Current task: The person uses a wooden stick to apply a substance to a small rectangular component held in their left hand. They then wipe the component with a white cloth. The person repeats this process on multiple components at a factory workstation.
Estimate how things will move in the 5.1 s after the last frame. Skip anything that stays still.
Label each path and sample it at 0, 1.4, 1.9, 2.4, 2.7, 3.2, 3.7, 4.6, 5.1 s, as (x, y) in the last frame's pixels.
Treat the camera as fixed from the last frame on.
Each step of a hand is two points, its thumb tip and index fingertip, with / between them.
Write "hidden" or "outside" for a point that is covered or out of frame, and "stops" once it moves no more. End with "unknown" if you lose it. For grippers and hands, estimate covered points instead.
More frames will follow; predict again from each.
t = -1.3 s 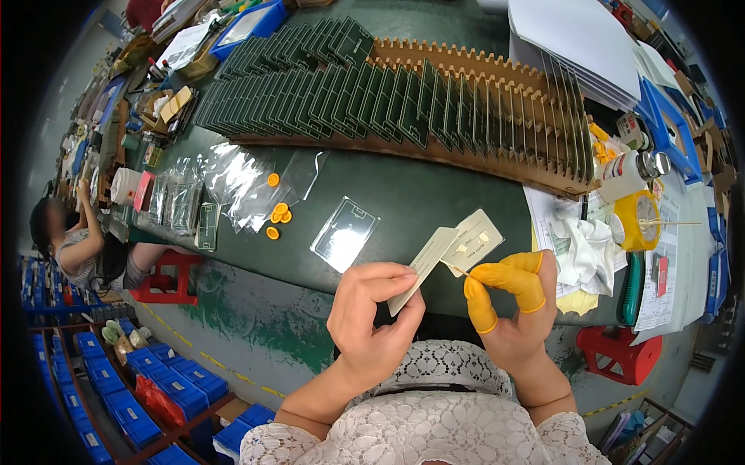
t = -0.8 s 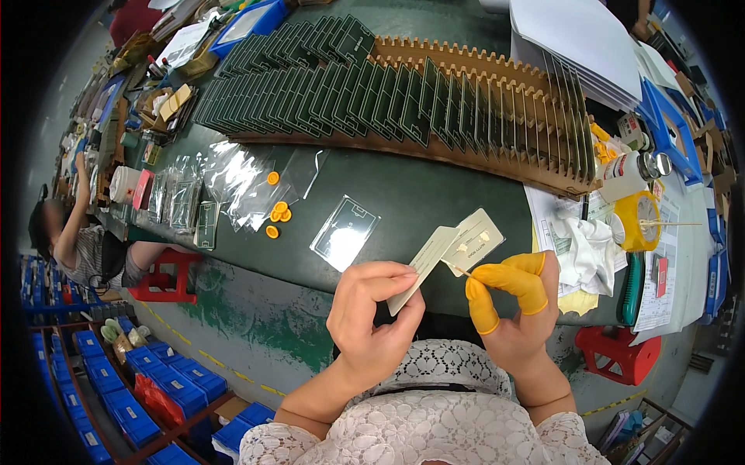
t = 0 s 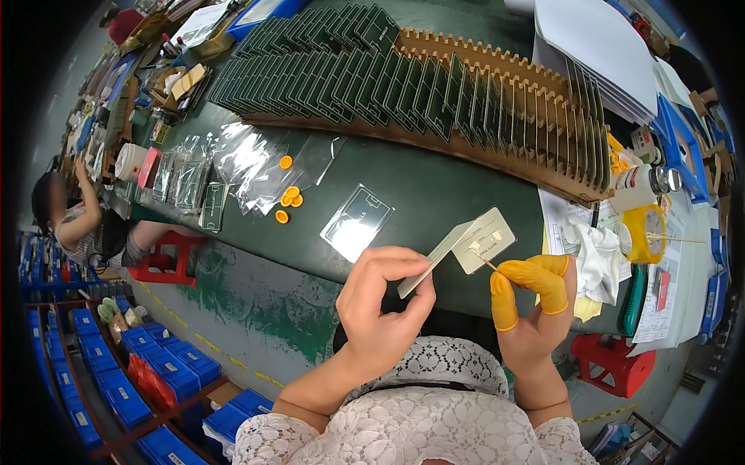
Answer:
thin wooden stick: (487, 263) (437, 307) stops
right hand: (486, 280)/(507, 266) (445, 320)/(460, 301) (445, 319)/(460, 303) (444, 318)/(458, 301) stops

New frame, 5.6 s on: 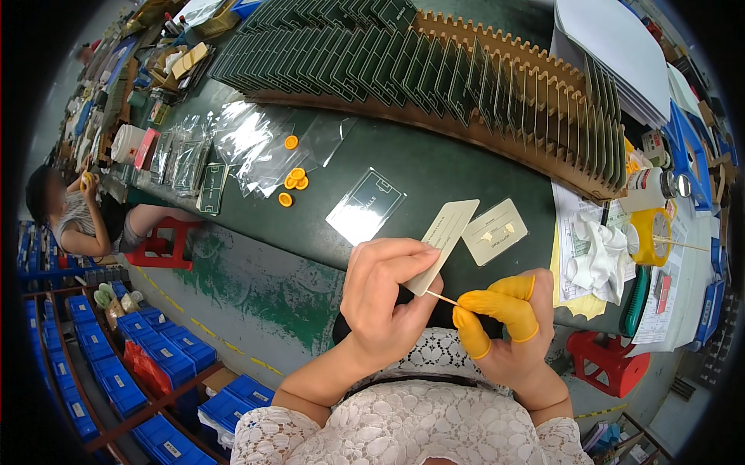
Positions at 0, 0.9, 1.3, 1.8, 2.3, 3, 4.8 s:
green soccer-pitch card with cream back: (442, 246) (442, 246) (442, 246) (441, 247) (441, 247) hidden (447, 232)
thin wooden stick: (445, 298) (444, 297) (442, 300) (447, 294) (445, 298) (445, 297) (554, 237)
right hand: (452, 313)/(467, 297) (451, 313)/(466, 297) (451, 316)/(465, 299) (453, 311)/(469, 293) (453, 315)/(467, 297) (453, 313)/(467, 297) (551, 254)/(563, 250)

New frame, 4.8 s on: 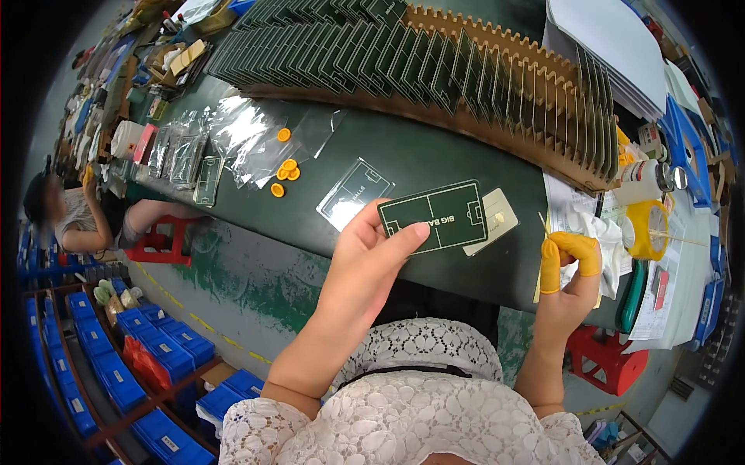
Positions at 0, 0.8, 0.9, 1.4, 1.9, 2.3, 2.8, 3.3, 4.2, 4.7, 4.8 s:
green soccer-pitch card with cream back: (433, 220) (421, 236) (386, 230) (384, 228) (380, 231) (365, 230) (360, 222) (365, 221) (400, 235) (449, 256) (451, 259)
thin wooden stick: (544, 226) (503, 239) (498, 244) stops
white wiping cloth: (601, 242) (601, 242) (601, 242) (601, 242) (604, 239) (608, 237) (614, 262) (592, 276) (662, 241) (672, 186) (670, 186)
left hand: (424, 225)/(422, 203) (411, 244)/(423, 219) (391, 233)/(391, 213) (381, 229)/(372, 219) (370, 228)/(363, 217) (352, 228)/(343, 201) (348, 222)/(330, 189) (356, 221)/(334, 179) (390, 230)/(383, 201) (446, 251)/(443, 232) (450, 256)/(447, 237)
right hand: (541, 244)/(554, 239) (508, 253)/(519, 246) (502, 257)/(514, 249) (493, 255)/(509, 243) (577, 248)/(587, 240) (580, 226)/(583, 226) (642, 267)/(638, 255) (607, 287)/(607, 279) (673, 221)/(679, 214) (671, 207)/(670, 179) (671, 205)/(671, 177)

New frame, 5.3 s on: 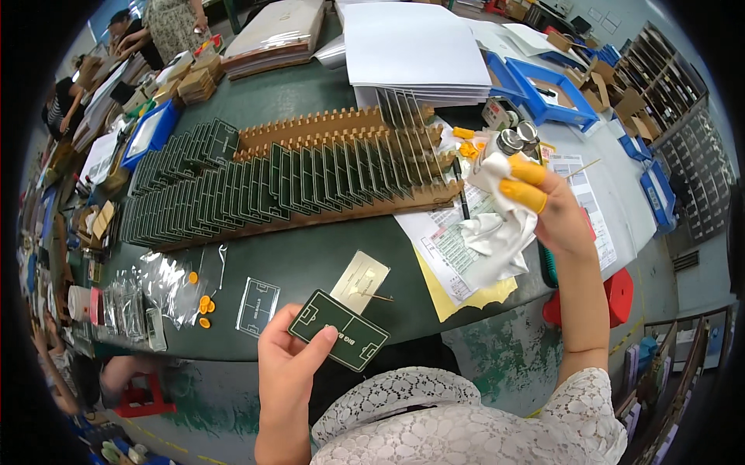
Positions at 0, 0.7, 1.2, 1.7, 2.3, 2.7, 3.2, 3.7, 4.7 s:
green soccer-pitch card with cream back: (339, 331) (361, 333) (350, 333) (344, 332) (343, 331) (348, 322) (342, 325) (364, 341) (373, 354)
white wiping cloth: (503, 221) (478, 240) (481, 214) (512, 217) (538, 182) (528, 146) (529, 144) (439, 276) (412, 290)
left hand: (332, 327)/(325, 315) (356, 329)/(349, 318) (342, 328)/(334, 315) (335, 327)/(326, 316) (335, 329)/(327, 314) (343, 323)/(339, 306) (340, 324)/(333, 310) (369, 340)/(360, 326) (379, 354)/(371, 334)
right hand: (508, 189)/(493, 172) (478, 217)/(465, 206) (506, 202)/(509, 194) (544, 171)/(523, 166) (537, 176)/(534, 159) (532, 160)/(522, 142) (537, 153)/(525, 136) (445, 288)/(442, 276) (414, 317)/(426, 312)

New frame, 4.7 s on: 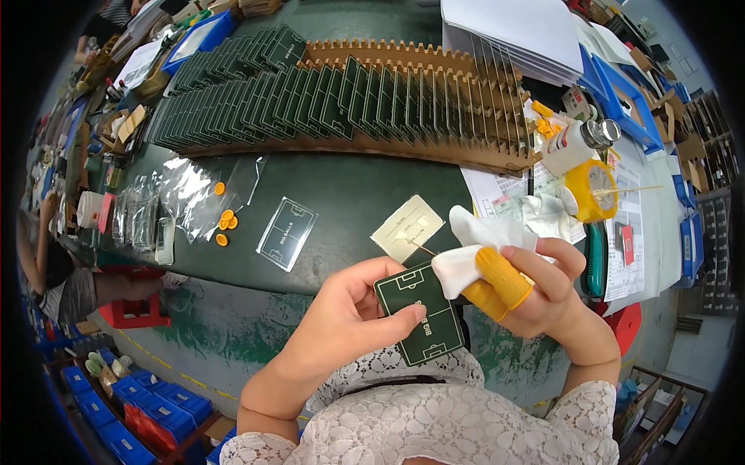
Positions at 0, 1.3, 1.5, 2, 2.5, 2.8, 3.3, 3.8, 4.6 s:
green soccer-pitch card with cream back: (419, 313) (409, 293) (409, 291) (407, 291) (400, 286) (400, 285) (409, 278) (407, 264) (414, 263)
white wiping cloth: (476, 250) (497, 222) (492, 223) (506, 221) (516, 227) (537, 241) (607, 156) (604, 140) (472, 241)
left hand: (426, 315)/(422, 289) (403, 291)/(395, 272) (401, 288)/(394, 272) (401, 287)/(390, 273) (391, 282)/(384, 266) (392, 280)/(385, 264) (400, 271)/(390, 256) (399, 262)/(386, 252) (415, 265)/(391, 253)
right hand: (466, 280)/(486, 278) (500, 226)/(496, 197) (499, 230)/(499, 193) (526, 228)/(525, 208) (528, 231)/(541, 212) (533, 230)/(542, 211) (613, 173)/(606, 148) (614, 159)/(606, 133) (485, 256)/(484, 238)

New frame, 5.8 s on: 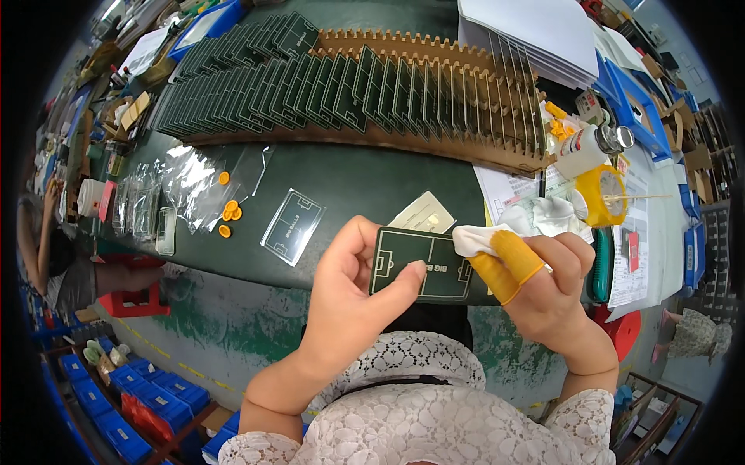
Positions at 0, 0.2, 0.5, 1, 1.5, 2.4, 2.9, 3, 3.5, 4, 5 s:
green soccer-pitch card with cream back: (421, 263) (414, 257) (406, 257) (421, 302) (423, 301) (428, 279) (427, 266) (429, 266) (428, 269) (417, 257) (430, 286)
white wiping cloth: (481, 241) (495, 236) (540, 243) (564, 210) (576, 220) (615, 146) (572, 182) (519, 223) (492, 228) (509, 233) (541, 259)
left hand: (422, 266)/(398, 256) (409, 257)/(386, 248) (400, 256)/(376, 242) (416, 307)/(399, 283) (416, 303)/(394, 284) (421, 282)/(399, 268) (419, 271)/(396, 255) (422, 272)/(397, 257) (424, 277)/(399, 263) (410, 264)/(384, 252) (425, 287)/(411, 265)
right hand: (492, 267)/(488, 247) (505, 259)/(502, 235) (538, 237)/(538, 214) (575, 207)/(582, 204) (605, 218)/(592, 184) (619, 166)/(616, 145) (570, 218)/(569, 192) (528, 249)/(524, 233) (487, 261)/(495, 258) (510, 257)/(509, 237) (559, 253)/(549, 228)

